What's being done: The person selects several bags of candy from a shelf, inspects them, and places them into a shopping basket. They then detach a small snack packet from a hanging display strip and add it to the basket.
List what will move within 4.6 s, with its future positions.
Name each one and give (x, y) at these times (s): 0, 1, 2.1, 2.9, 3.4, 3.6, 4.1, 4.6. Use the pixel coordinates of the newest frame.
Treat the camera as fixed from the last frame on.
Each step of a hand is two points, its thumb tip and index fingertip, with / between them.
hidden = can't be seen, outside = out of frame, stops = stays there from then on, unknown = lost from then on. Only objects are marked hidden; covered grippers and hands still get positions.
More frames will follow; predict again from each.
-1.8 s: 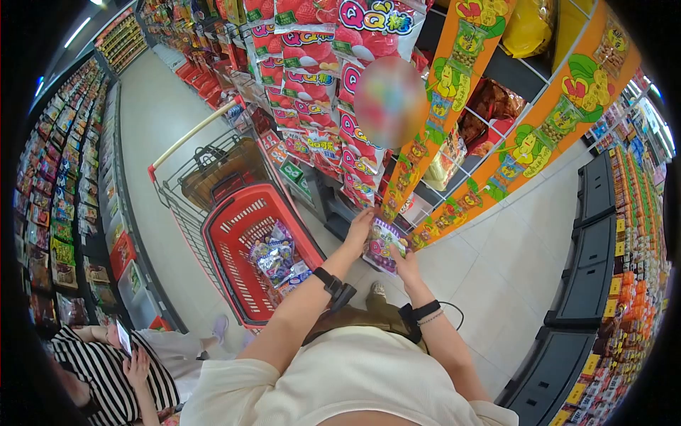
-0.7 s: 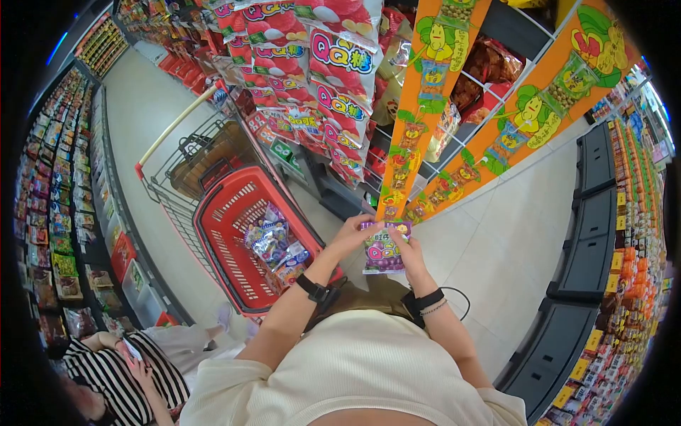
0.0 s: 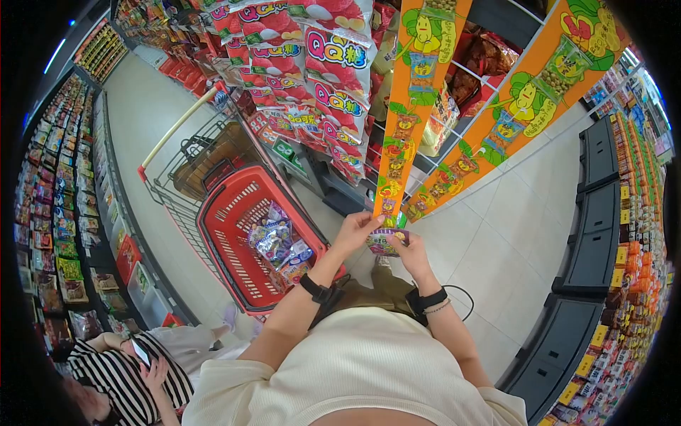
purple grape candy bag: (386, 241) (386, 241) (387, 236) (391, 236) (392, 238) (393, 239) (375, 209) (369, 197)
long orange display strip: (417, 96) (398, 94) (389, 94) (397, 96) (397, 96) (404, 99) (403, 89) (403, 89)
left hand: (381, 217)/(384, 222) (381, 216)/(384, 221) (383, 219)/(387, 214) (387, 220)/(389, 221) (387, 221)/(390, 217) (385, 220)/(390, 215) (324, 204)/(324, 197) (291, 260)/(283, 258)
right hand: (387, 237)/(386, 237) (392, 228)/(388, 233) (393, 226)/(393, 225) (393, 230)/(395, 225) (392, 231)/(399, 224) (393, 232)/(403, 225) (386, 228)/(396, 218) (352, 268)/(355, 259)

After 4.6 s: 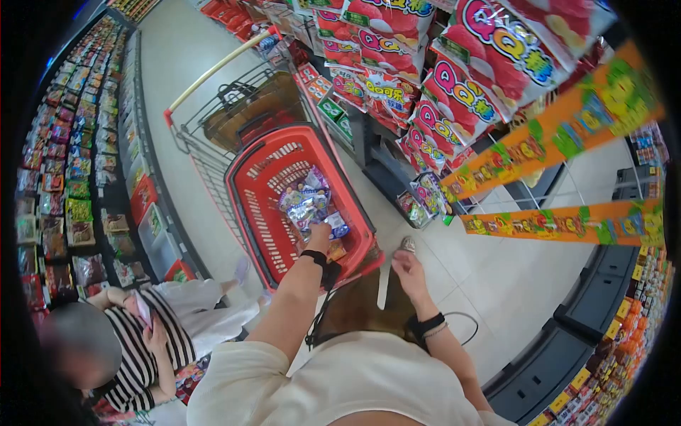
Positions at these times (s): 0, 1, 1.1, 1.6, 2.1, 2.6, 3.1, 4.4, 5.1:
blue and white candy bag: (333, 225) (386, 254) (402, 244) (447, 242) (441, 258) (459, 249) (462, 252) (444, 196) (444, 196)
long orange display strip: (553, 141) (553, 141) (553, 141) (553, 141) (549, 96) (559, 119) (556, 129) (557, 123) (548, 139)
left hand: (324, 234)/(314, 230) (368, 241)/(372, 230) (381, 234)/(382, 216) (443, 233)/(446, 231) (456, 181)/(454, 164) (469, 217)/(467, 212) (477, 226)/(469, 229) (457, 206)/(453, 198) (311, 221)/(305, 221)
right hand: (394, 262)/(398, 252) (381, 264)/(389, 229) (389, 261)/(393, 232) (447, 262)/(447, 242) (452, 261)/(451, 258) (474, 246)/(466, 246) (478, 245)/(466, 247) (454, 240)/(459, 234) (351, 279)/(349, 256)

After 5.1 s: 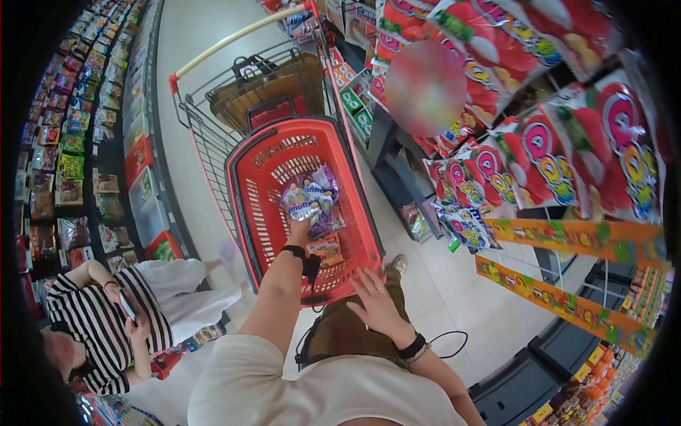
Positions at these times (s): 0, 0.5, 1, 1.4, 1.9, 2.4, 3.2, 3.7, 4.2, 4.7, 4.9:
blue and white candy bag: (302, 203) (331, 218) (449, 262) (479, 273) (482, 278) (473, 277) (487, 232) stops
orange candy bag: (325, 251) (325, 251) hidden hidden hidden hidden hidden (321, 243) (329, 248) (483, 332) (484, 341)
long orange display strip: (580, 239) (580, 239) (580, 239) (619, 205) (631, 233) (628, 249) (636, 234) stops
long orange display strip: (564, 306) (564, 306) (564, 306) (564, 306) (564, 306) (564, 306) (564, 306) (564, 306) (564, 306) (564, 306) (607, 236)
left hand: (312, 221)/(306, 219) (318, 207)/(314, 210) (446, 247)/(445, 237) (518, 239)/(512, 228) (529, 273)/(502, 270) (527, 278)/(506, 271) (405, 203)/(412, 184) (320, 243)/(314, 236) (315, 241)/(316, 239) (475, 287)/(478, 276) (486, 278)/(493, 253)
right hand: (351, 303)/(353, 279) (379, 277)/(390, 254) (453, 275)/(454, 266) (500, 284)/(496, 274) (507, 283)/(501, 274) (493, 284)/(492, 273) (394, 263)/(400, 259) (319, 245)/(322, 237) (332, 249)/(330, 239) (480, 310)/(477, 296) (490, 319)/(485, 310)

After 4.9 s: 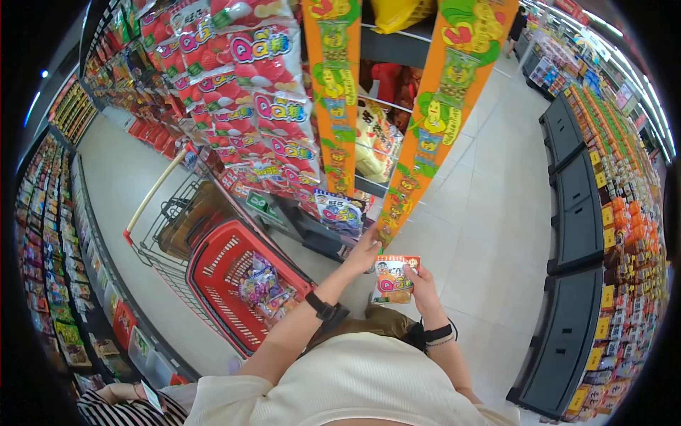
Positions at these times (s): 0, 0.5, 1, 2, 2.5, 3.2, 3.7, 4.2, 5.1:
orange candy bag: (396, 278) (402, 282) (405, 281) (399, 278) (403, 268) (378, 240) (378, 240) hidden hidden
orange candy bag: hidden hidden hidden hidden (287, 307) (287, 307) (299, 306) (290, 289) (423, 283)
long orange display strip: (431, 133) (451, 153) (442, 147) (441, 148) (461, 153) (434, 192) (434, 192) (434, 192) (387, 119)
left hand: (380, 242)/(375, 224) (404, 255)/(402, 239) (404, 246)/(400, 242) (400, 248)/(398, 245) (392, 260)/(392, 250) (272, 288)/(270, 288) (290, 312)/(288, 316) (295, 291)/(293, 293) (379, 230)/(370, 214)
right hand: (406, 266)/(400, 263) (407, 270)/(402, 270) (412, 271)/(406, 269) (402, 268)/(405, 268) (402, 269)/(412, 263) (291, 315)/(293, 311) (299, 300)/(303, 299) (290, 283)/(285, 273) (434, 272)/(429, 266)

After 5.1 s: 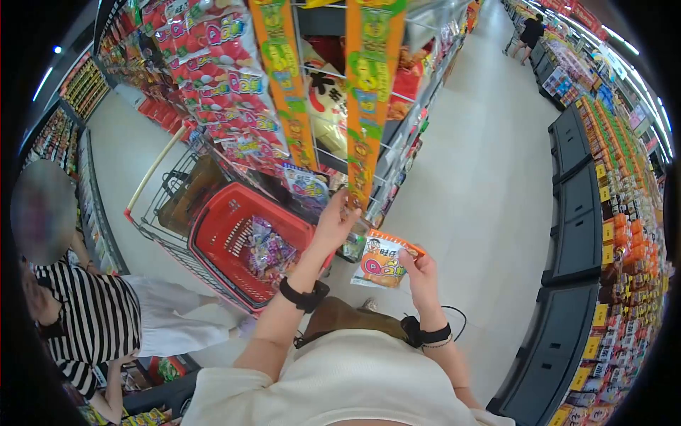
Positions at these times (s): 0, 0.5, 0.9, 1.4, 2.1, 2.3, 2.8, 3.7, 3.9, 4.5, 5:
orange candy bag: (385, 260) (399, 271) (409, 264) (401, 261) (402, 254) (402, 255) (395, 253) (363, 220) stops
long orange display strip: (367, 101) (393, 131) (423, 138) (433, 138) (425, 127) (426, 127) (435, 138) (415, 115) stops
left hand: (352, 206)/(345, 190) (390, 231)/(386, 235) (408, 238)/(407, 244) (410, 232)/(403, 238) (406, 224)/(388, 236) (406, 227)/(387, 237) (399, 238)/(397, 233) (363, 252)/(355, 228) (344, 252)/(336, 238) (287, 274)/(284, 267) (297, 267)/(294, 262)
right hand: (401, 252)/(397, 247) (410, 260)/(405, 256) (418, 255)/(414, 255) (418, 252)/(411, 252) (418, 245)/(413, 244) (415, 246)/(410, 247) (403, 249)/(405, 245) (389, 263)/(398, 253) (364, 281)/(366, 271) (289, 289)/(287, 277) (284, 278)/(286, 276)

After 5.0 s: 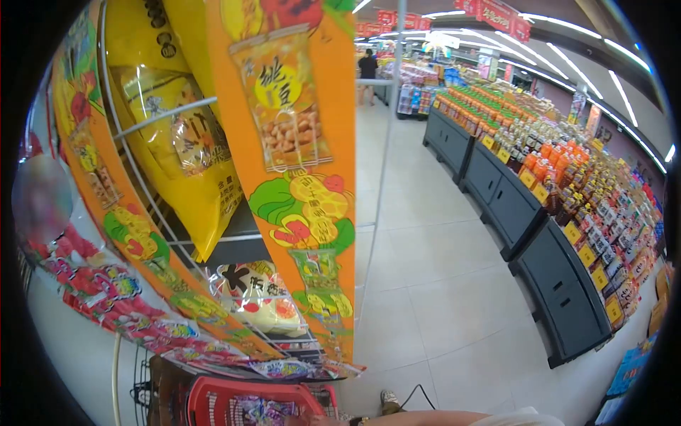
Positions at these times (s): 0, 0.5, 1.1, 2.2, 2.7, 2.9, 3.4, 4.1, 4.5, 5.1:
orange candy bag: hidden outside (381, 388) (378, 386) (383, 384) (383, 384) (374, 378) (353, 362) (331, 357) (331, 357)
long orange display strip: (296, 170) (296, 170) (296, 170) (323, 249) (328, 258) (332, 262) (349, 268) (339, 300) stops
left hand: (308, 420)/(302, 417) (307, 422)/(301, 415) (338, 372)/(330, 366) (355, 358)/(349, 350) (358, 360)/(349, 347) (359, 359)/(349, 346) (360, 355)/(355, 353) (335, 374)/(325, 360) (277, 403)/(275, 405) outside
right hand: outside outside/(307, 417) (387, 385)/(379, 381) (379, 368)/(374, 372) (381, 370)/(380, 373) (382, 372)/(383, 373) (378, 365)/(378, 358) (366, 364)/(367, 350) outside/(302, 424) outside

